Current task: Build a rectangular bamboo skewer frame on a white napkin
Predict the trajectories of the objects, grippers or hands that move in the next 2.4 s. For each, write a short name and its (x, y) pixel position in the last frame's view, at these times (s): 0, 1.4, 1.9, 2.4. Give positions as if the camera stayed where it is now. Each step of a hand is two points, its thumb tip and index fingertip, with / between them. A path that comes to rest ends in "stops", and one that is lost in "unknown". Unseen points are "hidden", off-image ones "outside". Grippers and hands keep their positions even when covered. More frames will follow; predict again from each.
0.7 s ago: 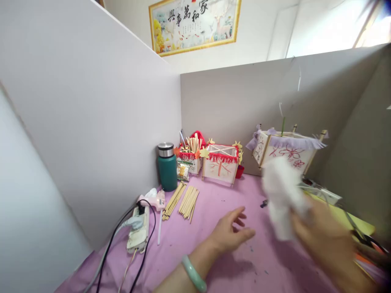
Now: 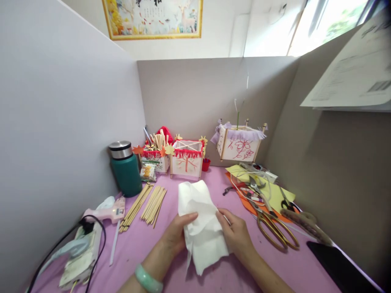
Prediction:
stack of white napkins: (203, 226) (166, 202) (204, 232) hidden
single white napkin: hidden (220, 226) (240, 225) (240, 225)
left hand: (197, 214)/(206, 209) (158, 196)/(158, 186) (203, 214)/(204, 207) (201, 217)/(199, 206)
right hand: (217, 213)/(213, 213) (240, 204)/(242, 206) (207, 223)/(202, 211) unknown

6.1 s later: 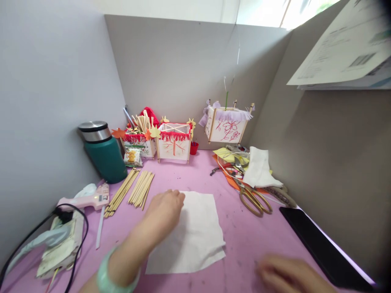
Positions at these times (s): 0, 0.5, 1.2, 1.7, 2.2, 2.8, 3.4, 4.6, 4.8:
single white napkin: (189, 232) (196, 219) (198, 214) (198, 215) (197, 230) stops
left hand: (176, 204)/(180, 205) (173, 185)/(175, 186) (188, 227)/(188, 216) (176, 247)/(183, 254) (198, 271)/(198, 237) (186, 209)/(183, 195) (180, 195)/(183, 189) (152, 189)/(150, 188) (146, 183)/(142, 183)
right hand: (248, 227)/(246, 223) (213, 184)/(211, 185) (233, 228)/(229, 223) (242, 241)/(233, 245) (211, 257)/(205, 227) (211, 206)/(213, 192) (215, 193)/(212, 189) (197, 224)/(197, 201) (189, 231)/(186, 209)

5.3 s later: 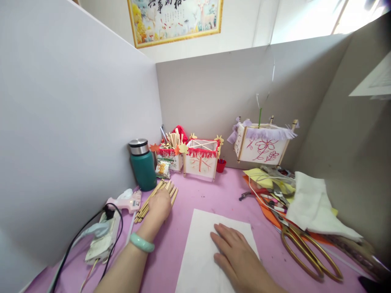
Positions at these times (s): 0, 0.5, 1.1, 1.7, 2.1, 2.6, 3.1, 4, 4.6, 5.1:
single white napkin: (215, 254) (215, 254) (215, 254) (228, 275) (226, 272) (214, 257) (220, 248) (223, 263) stops
bamboo skewer: hidden (217, 225) (221, 233) (225, 229) (236, 220) (247, 223) outside (275, 279) (253, 223) (220, 216)
bamboo skewer: hidden (212, 237) (210, 240) (186, 238) hidden hidden hidden hidden hidden hidden
bamboo skewer: hidden (208, 219) (199, 231) (192, 217) (197, 215) (184, 239) (181, 266) (196, 258) (199, 217) (197, 216)
left hand: (168, 197)/(166, 195) (219, 224)/(218, 231) (218, 226)/(215, 235) (199, 222)/(197, 225) (195, 220)/(195, 222) (185, 253)/(185, 250) (178, 275)/(183, 272) (196, 262)/(208, 246) (197, 222)/(202, 218) unknown
right hand: (217, 256)/(210, 235) (215, 210)/(215, 219) (220, 211)/(218, 221) (226, 208)/(221, 215) (238, 202)/(229, 206) (243, 225)/(245, 228) outside (271, 273)/(267, 265) (249, 220)/(248, 220) (216, 216)/(216, 217)

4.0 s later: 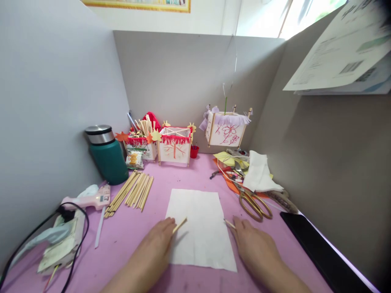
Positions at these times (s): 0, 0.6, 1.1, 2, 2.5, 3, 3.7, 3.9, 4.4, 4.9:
bamboo skewer: (235, 228) (220, 193) (194, 193) (197, 194) stops
bamboo skewer: hidden hidden hidden (169, 215) (175, 221) stops
bamboo skewer: (174, 231) (176, 197) (174, 197) (170, 196) (174, 199) (176, 199) stops
left hand: (175, 234)/(184, 219) (174, 201)/(179, 198) unknown
right hand: (232, 225)/(230, 220) (217, 191)/(217, 191) (191, 194)/(191, 195) stops

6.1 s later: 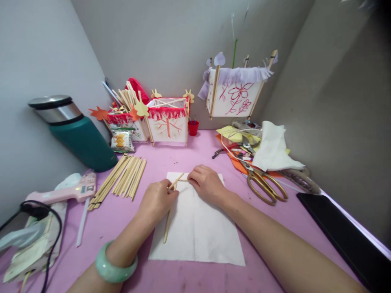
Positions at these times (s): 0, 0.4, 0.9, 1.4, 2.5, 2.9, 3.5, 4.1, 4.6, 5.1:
bamboo skewer: (196, 181) (198, 181) (197, 180) (197, 181) (196, 179) (198, 178) (209, 155) (196, 179) stops
right hand: (191, 179)/(190, 182) (191, 180)/(191, 182) (190, 179)/(189, 182) (190, 180)/(190, 182) (189, 177)/(189, 180) (197, 175)/(196, 176) (211, 156)/(207, 158) (194, 177)/(193, 180) stops

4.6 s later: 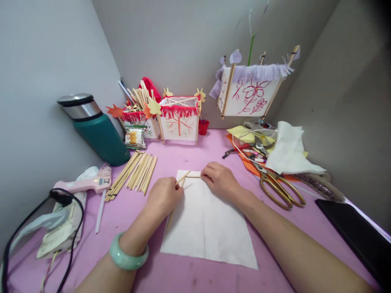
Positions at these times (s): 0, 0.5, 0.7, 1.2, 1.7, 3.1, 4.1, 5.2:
bamboo skewer: (178, 182) (179, 185) (179, 185) (179, 184) (169, 178) (178, 183) (177, 182) (184, 180)
left hand: (177, 187)/(177, 191) (180, 188)/(177, 192) (180, 188)/(177, 193) (180, 187)/(177, 194) (175, 181)/(171, 190) (182, 187)/(176, 194) (180, 187)/(178, 192) (193, 177)/(193, 187)
right hand: (204, 175)/(203, 179) (204, 175)/(202, 178) (204, 175)/(203, 178) (204, 175)/(203, 178) (204, 175)/(203, 178) (203, 176)/(202, 178) (203, 176)/(202, 179) (199, 170)/(197, 175)

